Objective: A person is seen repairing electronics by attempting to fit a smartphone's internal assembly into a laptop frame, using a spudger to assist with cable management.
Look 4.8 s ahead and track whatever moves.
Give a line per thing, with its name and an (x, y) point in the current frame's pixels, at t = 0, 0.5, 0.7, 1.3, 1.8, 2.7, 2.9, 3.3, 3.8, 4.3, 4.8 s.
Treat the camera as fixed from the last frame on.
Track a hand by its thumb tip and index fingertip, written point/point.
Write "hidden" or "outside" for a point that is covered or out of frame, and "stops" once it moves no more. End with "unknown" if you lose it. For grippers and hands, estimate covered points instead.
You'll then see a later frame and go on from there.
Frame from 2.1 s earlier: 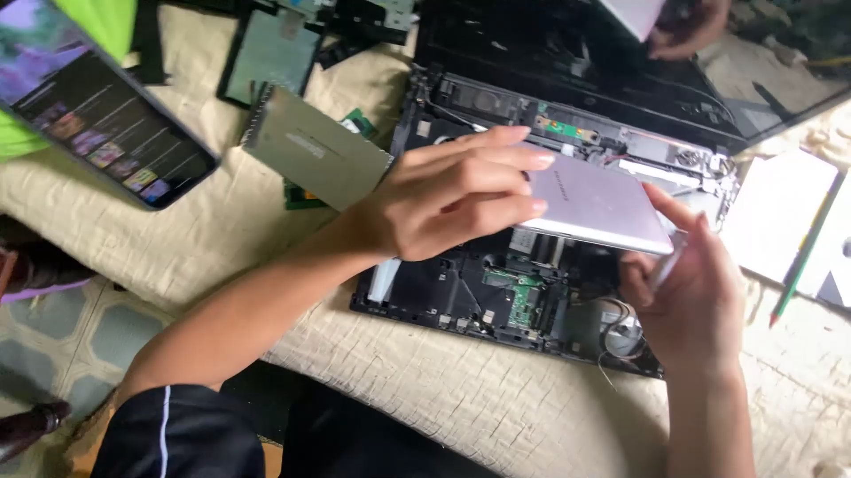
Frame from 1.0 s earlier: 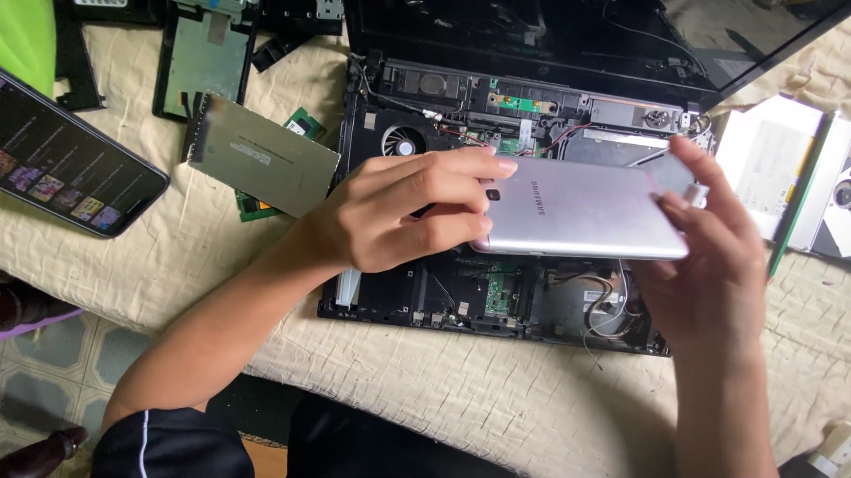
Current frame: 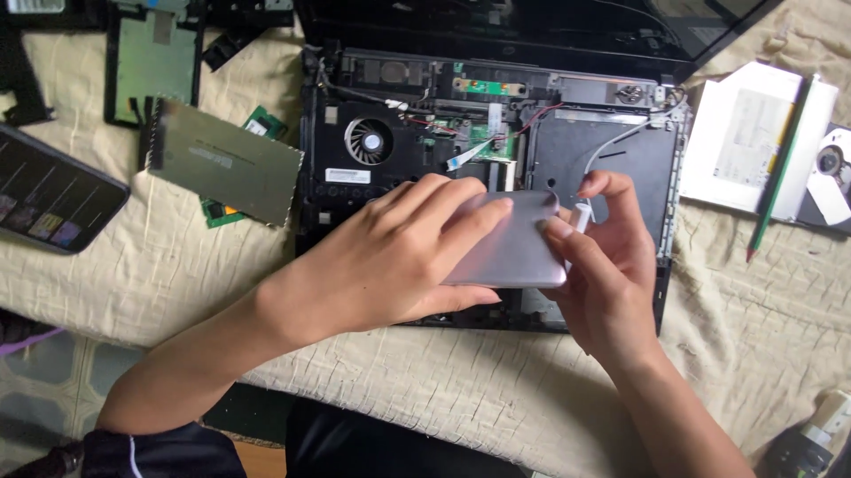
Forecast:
Samsung phone body with battery: (492, 244) (457, 258) (447, 259) (445, 259) (452, 257) (388, 300) (412, 292) (493, 221) (481, 213) (471, 182) (451, 195)
pink phone back cover: (485, 239) (484, 242) (479, 244) (461, 245) (459, 239) (397, 131) (372, 116) (377, 115) (348, 129) (357, 131) (337, 137)
pink midframe piece with camera cutout: hidden hidden hidden hidden hidden (315, 303) (335, 301) (411, 234) (402, 223) (398, 170) (382, 181)
pink midframe piece with long flat arm: hidden hidden hidden hidden hidden (411, 276) (427, 270) (534, 193) (517, 179) (506, 162) (488, 189)
white-handled pry tool: (578, 219) (585, 229) (583, 230) (572, 235) (570, 238) (544, 271) (581, 249) (652, 184) (637, 183) (607, 183) (588, 212)
larger pink SIM tray: hidden hidden hidden hidden hidden hidden (421, 84) (429, 66) hidden hidden hidden
left hand: (493, 301)/(498, 205) (491, 298)/(497, 205) (492, 295)/(494, 206) (477, 302)/(474, 209) (475, 304)/(484, 202) (320, 161)/(438, 91) (273, 66)/(436, 53) (283, 53)/(433, 48) (359, 107)/(367, 51) (360, 101)/(380, 60) (333, 97)/(340, 85)
right hand: (553, 224)/(584, 199) (554, 233)/(595, 216) (552, 235)/(594, 221) (548, 241)/(583, 226) (544, 246)/(584, 234) (517, 281)/(555, 282) (543, 270)/(578, 260) (616, 191)/(665, 178) (604, 190)/(647, 176) (587, 182)/(611, 164) (563, 202)/(587, 176)

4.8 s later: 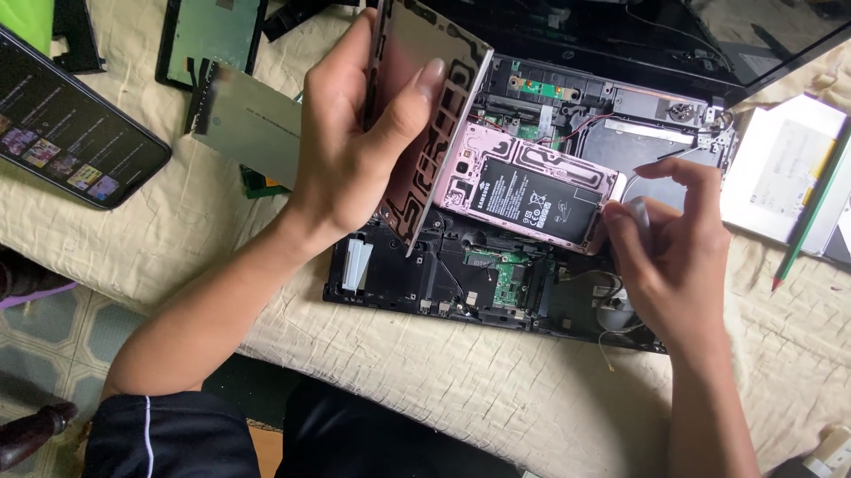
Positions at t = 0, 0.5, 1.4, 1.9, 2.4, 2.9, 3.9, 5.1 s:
Samsung phone body with battery: (529, 189) (503, 194) stops
pink phone back cover: (423, 117) (418, 111) (415, 113) (407, 71) (423, 75) (446, 75) (441, 81) (443, 86)
pink midframe piece with camera cutout: (463, 166) (430, 175) stops
pink midframe piece with long flat arm: (592, 183) (543, 176) stops
white-handled pry tool: (640, 223) (619, 221) (509, 156) (646, 117) (575, 126) (591, 127) stops
larger pink SIM tray: hidden hidden (469, 128) (591, 75) (512, 106) hidden hidden hidden
smaller pink SIM tray: hidden hidden hidden hidden (456, 114) (504, 107) (521, 89) (508, 123)
left hand: (435, 75)/(430, 64) (412, 66)/outside (425, 108)/(380, 65) (400, 30)/outside (411, 29)/outside (474, 98)/outside (473, 113)/outside (460, 85)/outside
right hand: (613, 210)/(643, 187) (593, 215)/(615, 187) (456, 161)/(476, 157) (594, 88)/(618, 115) (508, 112)/(515, 126) (509, 121)/(524, 112) (526, 105)/(522, 97) (516, 121)/(556, 73)

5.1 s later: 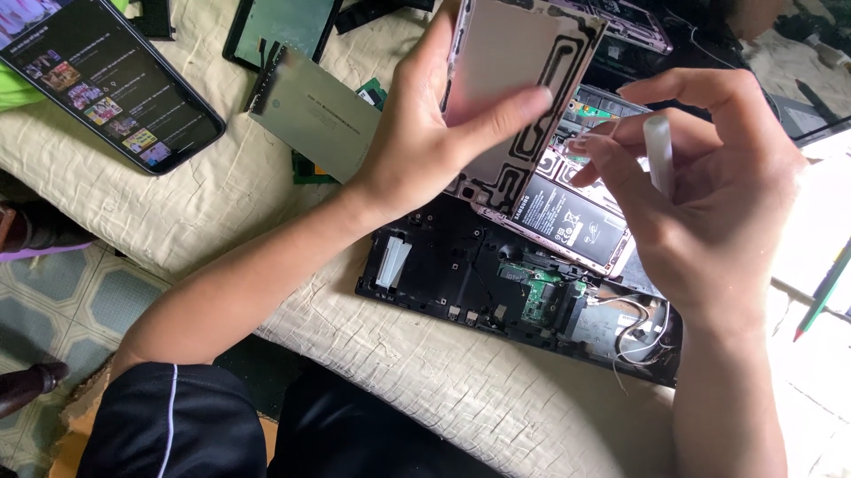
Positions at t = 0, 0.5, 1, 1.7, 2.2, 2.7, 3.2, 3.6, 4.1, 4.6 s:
Samsung phone body with battery: (561, 215) (561, 215) (561, 215) (561, 215) (561, 215) (561, 215) (562, 213) (558, 219) (584, 321) (597, 354)
pink phone back cover: (516, 100) (481, 102) (494, 114) (419, 122) (425, 106) stops
pink midframe piece with camera cutout: (508, 183) (508, 183) (508, 183) (508, 183) (508, 183) (508, 183) (511, 202) (511, 210) (525, 299) (543, 332)
pink midframe piece with long flat arm: (598, 191) (598, 191) (598, 191) (598, 191) (598, 191) (598, 191) (615, 186) (606, 189) (638, 305) (656, 330)
white-handled pry tool: (660, 154) (639, 137) (657, 132) (660, 138) (665, 150) (686, 165) (671, 226) (659, 271) (646, 324) (652, 370)
left hand: (540, 101)/outside (464, 17)/outside (504, 44)/(483, 90) (468, 92)/(438, 41) (525, 116)/(521, 106) (530, 276)/(558, 161) (499, 244)/(549, 174) (511, 242)/(536, 186) (541, 336)/(560, 271) (537, 385)/(547, 311)
right hand: (584, 143)/(636, 102) (594, 105)/(596, 109) (609, 124)/(616, 106) (621, 132)/(631, 124) (621, 157)/(640, 147) (654, 164)/(657, 181) (556, 279)/(579, 173) (557, 275)/(590, 178) (583, 373)/(609, 274) (592, 418)/(614, 297)

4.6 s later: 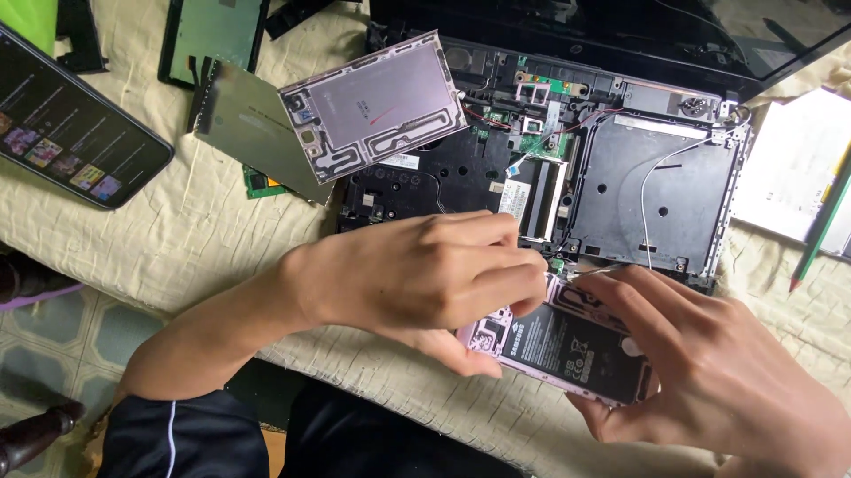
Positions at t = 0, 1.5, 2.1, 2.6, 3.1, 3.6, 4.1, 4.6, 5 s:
Samsung phone body with battery: (561, 340) (563, 342) (573, 295) (567, 304) (553, 308) (542, 316) (534, 317) (507, 334) (481, 352)
pink midframe piece with camera cutout: (492, 327) (492, 310) (534, 207) (524, 225) (505, 241) (544, 262) (529, 262) (487, 304) (482, 307)
white-handled pry tool: (632, 347) (627, 339) hidden hidden hidden hidden hidden (569, 334) (534, 355)
left hand: (507, 378)/(506, 301) (494, 379)/(515, 300) (502, 232)/(517, 226) (500, 226)/(524, 244) (497, 223)/(542, 245) (489, 243)/(546, 279) (489, 217)/(504, 289) (484, 256)/(463, 298) (484, 258)/(468, 315)
right hand: (577, 403)/(585, 276) (579, 412)/(551, 299) (650, 345)/(640, 344) (663, 310)/(571, 271) (621, 352)/(621, 350) (624, 320)/(547, 285) (610, 324)/(528, 317) (584, 363)/(526, 307) (536, 390)/(477, 334)

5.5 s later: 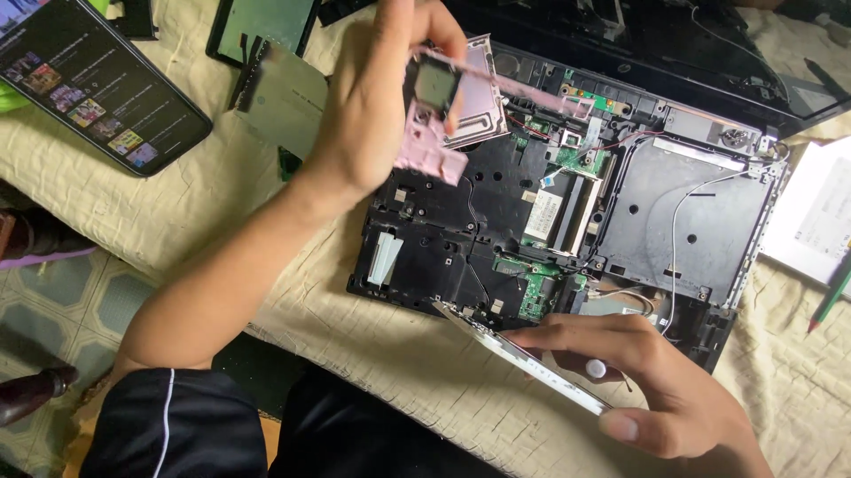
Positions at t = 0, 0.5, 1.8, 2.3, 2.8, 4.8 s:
Samsung phone body with battery: (525, 361) (589, 316) (567, 286) (566, 264) (596, 91) (553, 113)
pink midframe piece with camera cutout: (436, 119) (432, 104) (386, 97) stops
pink midframe piece with long flat arm: hidden (610, 302) (625, 273) (660, 280) (805, 310) hidden
white-handled pry tool: (596, 369) (663, 357) (670, 376) hidden hidden hidden
left hand: (390, 7)/(452, 75) (448, 23)/(429, 28) (535, 274)/(599, 223) (520, 262)/(584, 220) (481, 114)/(513, 25) (522, 158)/(549, 71)
right hand: (601, 420)/(515, 340) (618, 406)/(611, 283) (579, 329)/(653, 281) (640, 321)/(705, 263) outside/(818, 216) (815, 276)/(791, 252)

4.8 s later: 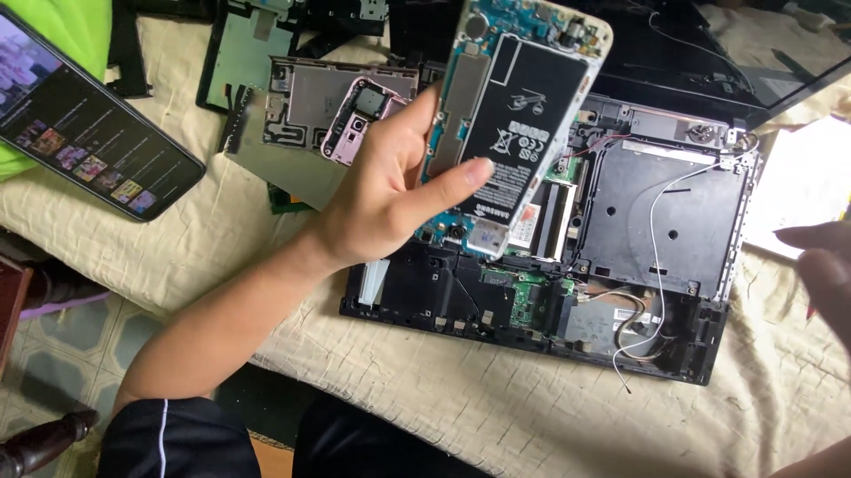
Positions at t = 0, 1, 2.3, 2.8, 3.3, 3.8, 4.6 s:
Samsung phone body with battery: (512, 126) (514, 119) (370, 102) (448, 98) (488, 119) (509, 139) (559, 252)
white-handled pry tool: hidden (742, 269) (751, 257) (758, 258) (713, 291) hidden hidden
left hand: (487, 170)/(505, 89) (466, 219)/(446, 94) (285, 33)/(313, 70) (441, 125)/(431, 72) (465, 159)/(474, 102) (476, 171)/(499, 109) (497, 224)/(533, 164)
right hand: (808, 258)/(783, 236) (783, 247)/(741, 236) (767, 258)/(765, 282) (714, 269)/(733, 230) (710, 225)/(684, 279) (602, 250)/(603, 218) (707, 224)/(686, 253)

